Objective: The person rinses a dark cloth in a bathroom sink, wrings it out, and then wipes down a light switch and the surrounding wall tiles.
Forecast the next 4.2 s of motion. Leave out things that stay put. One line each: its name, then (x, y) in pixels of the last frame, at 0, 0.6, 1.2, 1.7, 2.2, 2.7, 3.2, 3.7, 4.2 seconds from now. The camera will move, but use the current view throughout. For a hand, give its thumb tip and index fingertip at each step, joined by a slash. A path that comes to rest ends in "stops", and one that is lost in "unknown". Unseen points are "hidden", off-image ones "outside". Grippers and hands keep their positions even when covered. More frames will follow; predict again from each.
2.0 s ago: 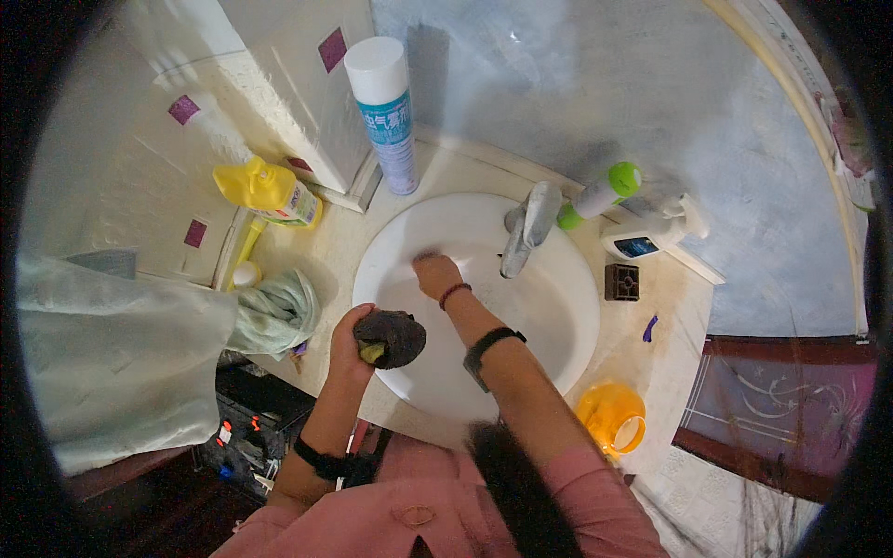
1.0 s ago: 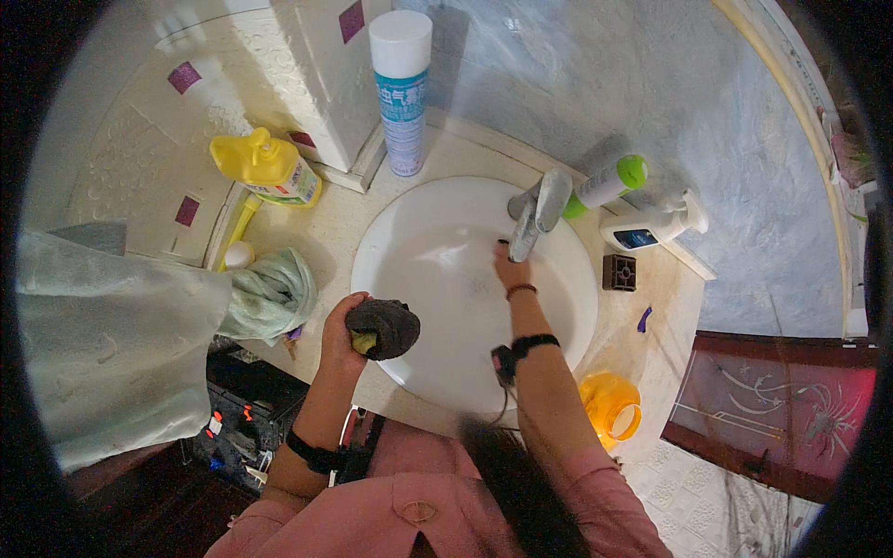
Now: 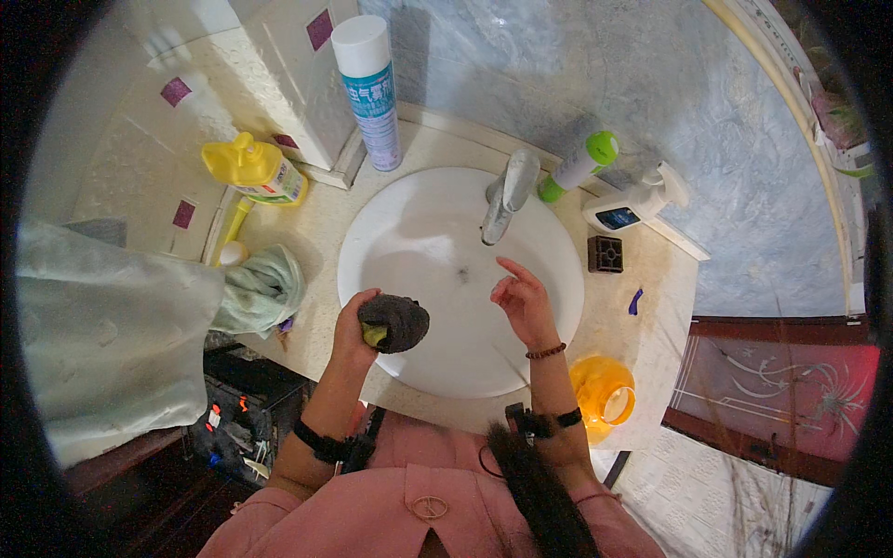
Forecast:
dark gray and green cloth: (393, 322) (390, 328) (386, 328) (381, 328) (379, 323) (372, 329) (382, 327) (374, 329) (367, 333)
left hand: (370, 292)/(376, 292) (367, 296)/(374, 297) (364, 299)/(371, 298) (356, 301)/(363, 301) (355, 297)/(361, 297) (350, 303)/(358, 303) (359, 299)/(368, 300) (356, 300)/(366, 300) (346, 305)/(355, 304)
right hand: (511, 286)/(500, 264) (522, 248)/(512, 213) (526, 243)/(514, 217) (465, 249)/(454, 243) (459, 277)/(453, 276) (445, 281)/(430, 285) (492, 288)/(488, 280) (529, 309)/(521, 302) (466, 294)/(459, 301)

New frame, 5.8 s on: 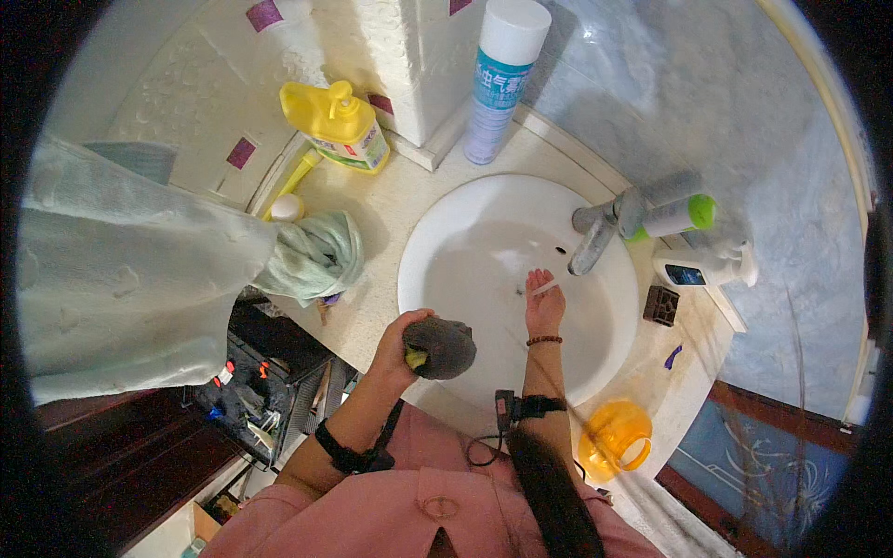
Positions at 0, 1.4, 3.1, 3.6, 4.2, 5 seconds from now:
dark gray and green cloth: (440, 347) (441, 355) (500, 305) (530, 306) (515, 308) (526, 298)
left hand: (423, 314)/(432, 316) (431, 318)/(443, 321) (496, 293)/(492, 285) (538, 278)/(540, 284) (507, 279)/(508, 270) (513, 283)/(513, 272)
right hand: (552, 280)/(542, 273) (530, 257)/(557, 247) (504, 318)/(513, 294) (540, 305)/(551, 289) (548, 303)/(550, 297) (547, 277)/(546, 274)

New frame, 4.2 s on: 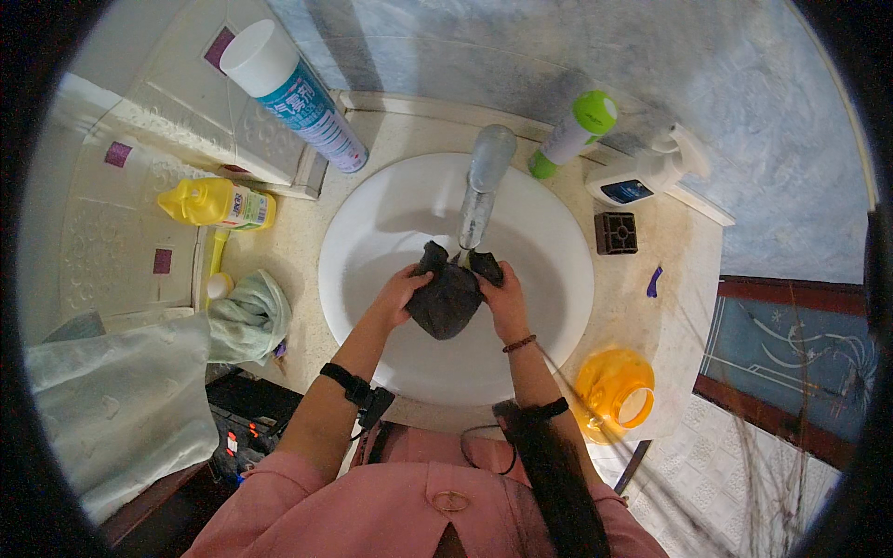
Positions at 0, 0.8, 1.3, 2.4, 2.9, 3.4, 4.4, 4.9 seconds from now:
dark gray and green cloth: (448, 294) (448, 283) (474, 278) (450, 269) (390, 259) (450, 267) (427, 256) (422, 259)
left hand: (428, 270)/(430, 259) (429, 273)/(428, 261) (459, 263)/(448, 259) (406, 234)/(413, 231) (341, 241)/(350, 234) (435, 266)/(436, 234) (397, 207)/(401, 221) (380, 216)/(393, 224)
right hand: (478, 278)/(480, 269) (455, 256)/(458, 251) (512, 249)/(516, 246) (516, 265)/(518, 260) (452, 247)/(462, 249) (474, 261)/(473, 254) (462, 268)/(471, 247) (468, 261)/(468, 246)

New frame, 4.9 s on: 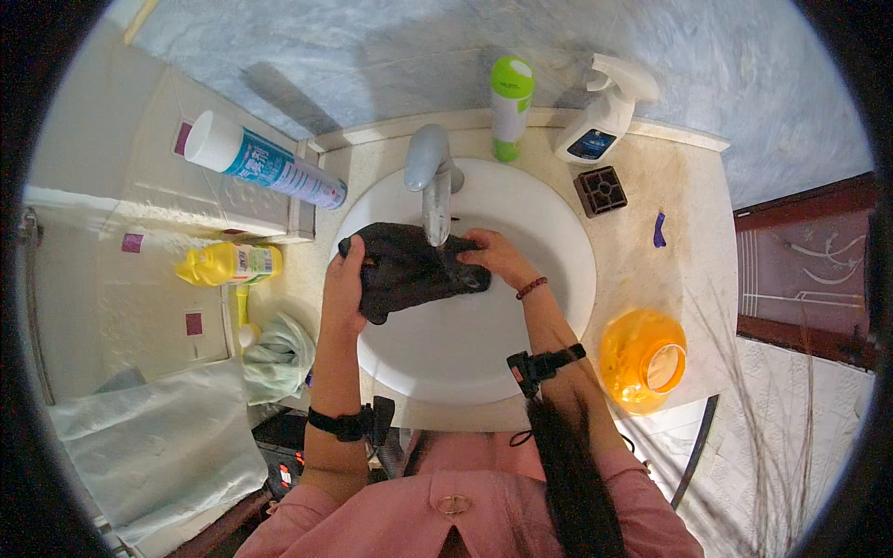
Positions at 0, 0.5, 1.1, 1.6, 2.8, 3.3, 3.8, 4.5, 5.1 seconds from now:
dark gray and green cloth: (412, 268) (413, 264) (433, 281) (445, 283) (432, 272) (417, 270) (472, 262) (443, 269) (382, 289)
left hand: (354, 238)/(373, 243) (355, 248)/(372, 248) (426, 289)/(414, 282) (428, 270)/(421, 248) (411, 247)/(414, 249) (376, 261)/(375, 261) (430, 251)/(432, 252) (421, 261)/(426, 251) (356, 302)/(358, 278)
right hand: (461, 259)/(461, 245) (469, 240)/(473, 226) (435, 287)/(441, 276) (452, 259)/(444, 260) (443, 263)/(454, 251) (446, 251)/(448, 245) (512, 233)/(515, 245) (439, 288)/(429, 272) (430, 274)/(439, 247)

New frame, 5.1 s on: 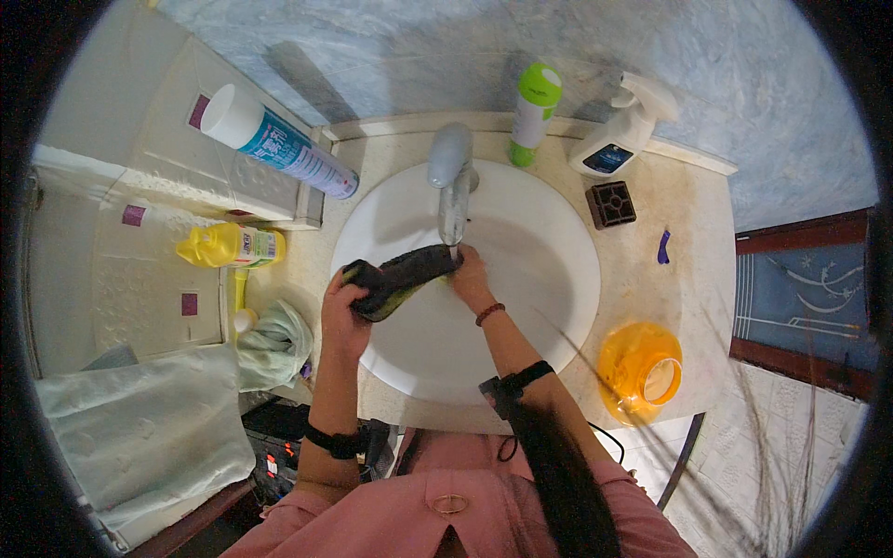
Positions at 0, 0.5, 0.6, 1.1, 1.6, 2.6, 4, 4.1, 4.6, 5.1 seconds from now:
dark gray and green cloth: (398, 279) (449, 277) (451, 285) (476, 290) (472, 293) (458, 288) hidden hidden (408, 321) (402, 320)
left hand: (373, 290)/(377, 265) (426, 269)/(450, 273) (434, 259)/(469, 268) (453, 274)/(471, 272) (453, 283)/(463, 265) (449, 282)/(450, 265) (479, 369)/(478, 365) (477, 366)/(477, 363) (386, 307)/(387, 298) (377, 302)/(379, 293)
right hand: (446, 269)/(458, 243) (453, 288)/(450, 264) (454, 304)/(450, 281) (489, 290)/(496, 274) (478, 272)/(463, 264) (470, 272)/(469, 274) (435, 322)/(425, 332) (437, 320)/(427, 329) (480, 294)/(484, 283) (490, 303)/(489, 295)

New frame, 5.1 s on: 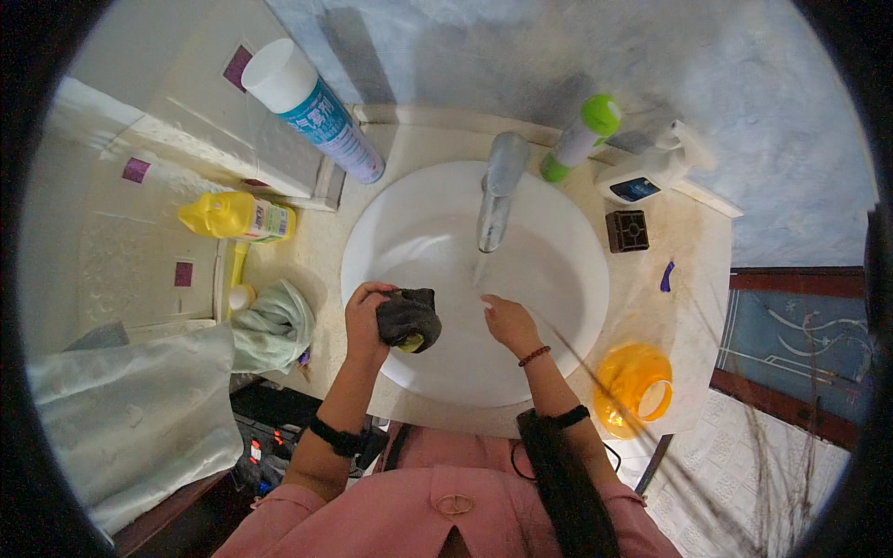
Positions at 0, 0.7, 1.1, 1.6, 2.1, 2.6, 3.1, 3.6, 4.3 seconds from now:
dark gray and green cloth: (409, 319) (393, 331) (404, 327) (408, 337) (411, 344) (408, 353) (462, 341) (460, 341) (429, 306)
left hand: (385, 299)/(388, 290) (367, 312)/(371, 302) (372, 308)/(376, 297) (374, 312)/(384, 308) (393, 306)/(395, 294) (388, 315)/(447, 306) (459, 339)/(468, 331) (471, 351)/(478, 348) (408, 274)/(415, 274)
right hand: (490, 308)/(489, 300) (492, 266)/(489, 264) (496, 187)/(502, 226) (470, 308)/(463, 298) (398, 376)/(424, 319) (391, 411)/(394, 399) (477, 293)/(451, 275) (439, 304)/(421, 301) (501, 262)/(489, 258)

